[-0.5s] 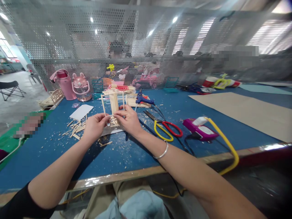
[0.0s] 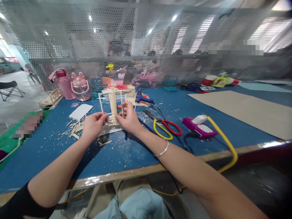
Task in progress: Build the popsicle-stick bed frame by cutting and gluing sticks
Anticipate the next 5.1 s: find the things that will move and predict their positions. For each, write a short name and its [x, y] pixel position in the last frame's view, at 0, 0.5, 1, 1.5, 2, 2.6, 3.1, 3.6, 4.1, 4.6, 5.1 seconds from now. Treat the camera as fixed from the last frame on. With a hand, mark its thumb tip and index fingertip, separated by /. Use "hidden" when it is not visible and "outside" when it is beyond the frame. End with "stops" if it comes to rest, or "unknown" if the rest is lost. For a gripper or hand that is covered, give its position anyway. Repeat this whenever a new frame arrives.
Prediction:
left hand: [109, 114]/[109, 117] [110, 115]/[110, 117] [110, 115]/[110, 117] [109, 115]/[109, 118] [109, 115]/[110, 118] [110, 116]/[110, 120] [109, 115]/[110, 120] [110, 116]/[111, 119] [110, 116]/[110, 117] [113, 120]/[114, 119] [111, 121]/[112, 120]
right hand: [117, 116]/[121, 107] [116, 115]/[119, 110] [116, 114]/[118, 112] [118, 115]/[117, 112] [118, 115]/[117, 112] [117, 114]/[119, 112] [116, 115]/[114, 114] [114, 116]/[111, 115] [114, 115]/[112, 113] [114, 118]/[115, 119] [115, 119]/[116, 121]

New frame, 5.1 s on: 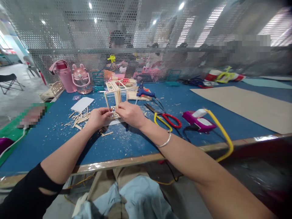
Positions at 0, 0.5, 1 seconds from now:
right hand: [117, 111]/[118, 113] [116, 110]/[117, 112] [123, 111]/[118, 109]

